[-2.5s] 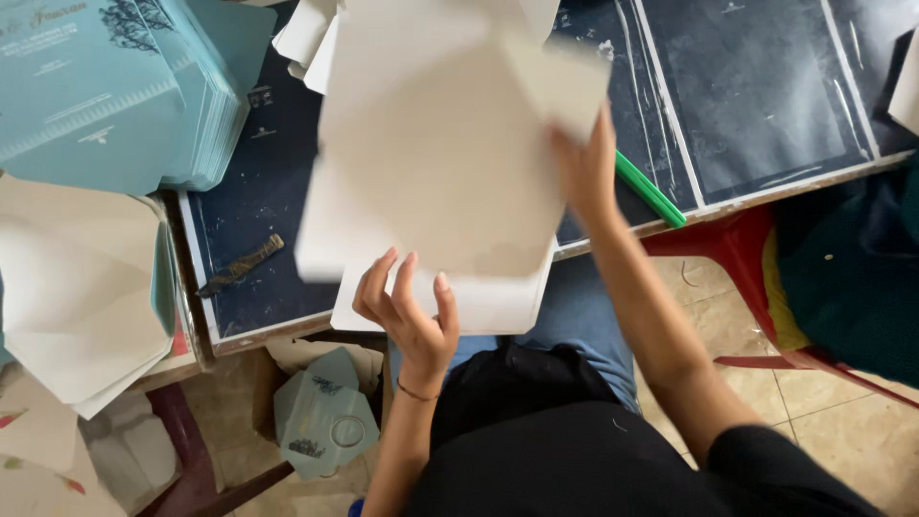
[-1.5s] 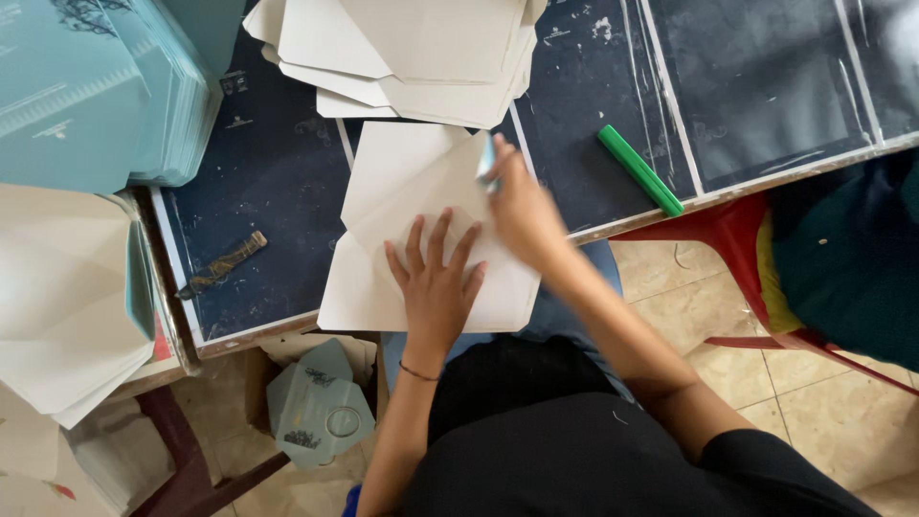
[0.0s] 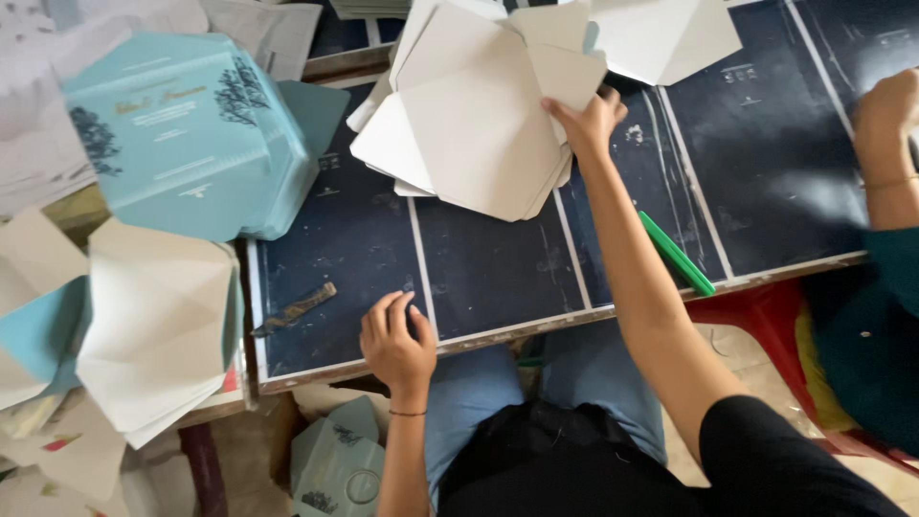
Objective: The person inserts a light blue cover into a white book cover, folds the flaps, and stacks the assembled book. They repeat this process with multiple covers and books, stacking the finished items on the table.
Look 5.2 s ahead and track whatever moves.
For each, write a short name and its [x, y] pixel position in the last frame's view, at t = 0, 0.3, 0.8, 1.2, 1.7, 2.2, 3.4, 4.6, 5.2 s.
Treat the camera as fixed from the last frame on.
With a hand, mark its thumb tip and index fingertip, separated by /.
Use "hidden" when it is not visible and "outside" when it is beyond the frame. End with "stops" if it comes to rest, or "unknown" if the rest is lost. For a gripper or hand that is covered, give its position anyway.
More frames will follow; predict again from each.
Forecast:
stack of white and blue envelope blanks: [474, 112] [467, 116] [555, 262] [543, 254] [557, 248] [574, 289] [467, 255] [501, 297] [509, 284]
left hand: [408, 314]/[412, 303] [410, 312]/[400, 295] [479, 326]/[408, 230] [456, 287]/[431, 249] [473, 319]/[423, 266] [478, 303]/[472, 294] [397, 327]/[412, 339] [45, 97]/[27, 123] [165, 110]/[160, 158]
right hand: [534, 96]/[575, 78] [539, 98]/[566, 62] [652, 257]/[658, 170] [629, 244]/[663, 196] [597, 281]/[639, 226] [629, 274]/[637, 261] [584, 275]/[601, 256] [563, 231]/[574, 212] [573, 229]/[580, 222]

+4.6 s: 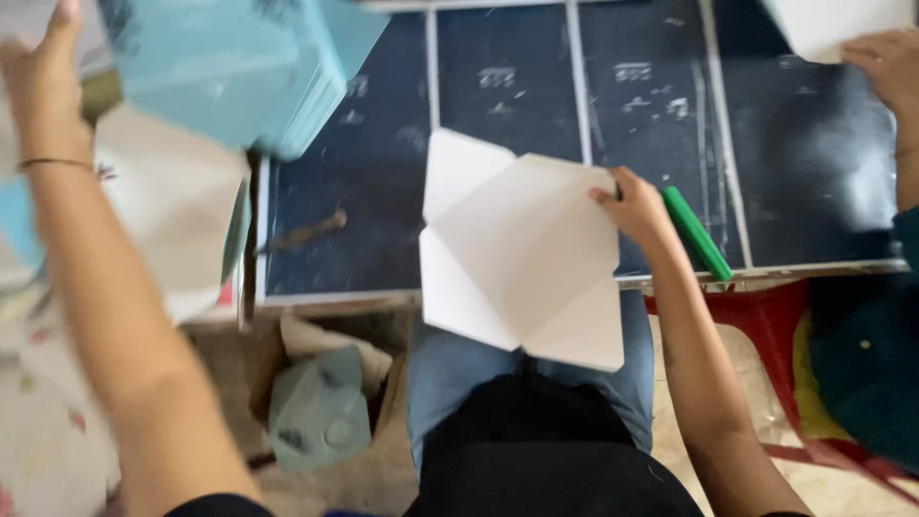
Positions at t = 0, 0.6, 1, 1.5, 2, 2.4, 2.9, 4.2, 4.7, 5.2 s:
stack of light blue printed envelopes: [215, 65] [215, 65] [262, 8] outside outside outside [605, 58] [630, 58] [629, 41] [621, 31]
left hand: outside outside/[179, 52] outside outside [346, 62]/outside [509, 106]/[497, 97] [570, 116]/outside [586, 72]/outside [599, 24]/outside [556, 98]/outside
right hand: [591, 196]/[604, 180] [601, 196]/[608, 192] [596, 200]/[604, 194] [611, 180]/[646, 145] [536, 125]/outside [692, 57]/outside [600, 109]/outside [549, 97]/outside [666, 55]/outside [650, 101]/outside

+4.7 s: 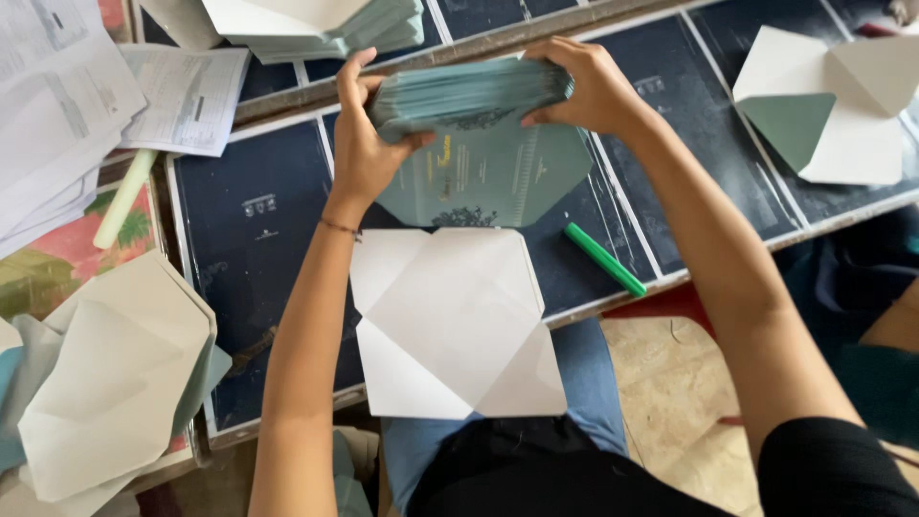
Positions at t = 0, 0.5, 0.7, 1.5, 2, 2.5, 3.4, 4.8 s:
stack of white and blue envelope blanks: [455, 322] [455, 322] [455, 322] [455, 322] [455, 322] [455, 322] [428, 286] [437, 308]
stack of light blue printed envelopes: [474, 144] [462, 140] [462, 146] [604, 39] [599, 15] [579, 124] stops
left hand: [447, 133]/[373, 50] [430, 199]/[362, 76] [430, 165]/[355, 68] [317, 276]/[254, 236] [337, 325]/[319, 306] [341, 312]/[333, 308] [356, 286]/[342, 262] [466, 341]/[455, 310]
right hand: [517, 137]/[517, 57] [511, 182]/[518, 72] [509, 171]/[508, 75] [663, 56]/[681, 39] outside/[641, 10] [619, 71]/[655, 87] [519, 388]/[521, 327] [466, 284]/[475, 261]

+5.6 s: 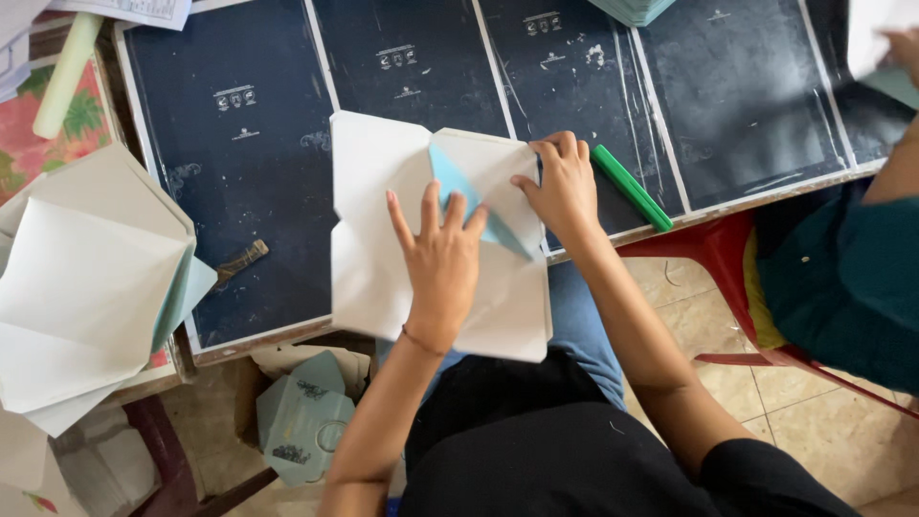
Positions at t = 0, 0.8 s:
left hand: [474, 239]/[486, 222] [474, 273]/[465, 220]
right hand: [515, 193]/[534, 156] [462, 215]/[454, 171]

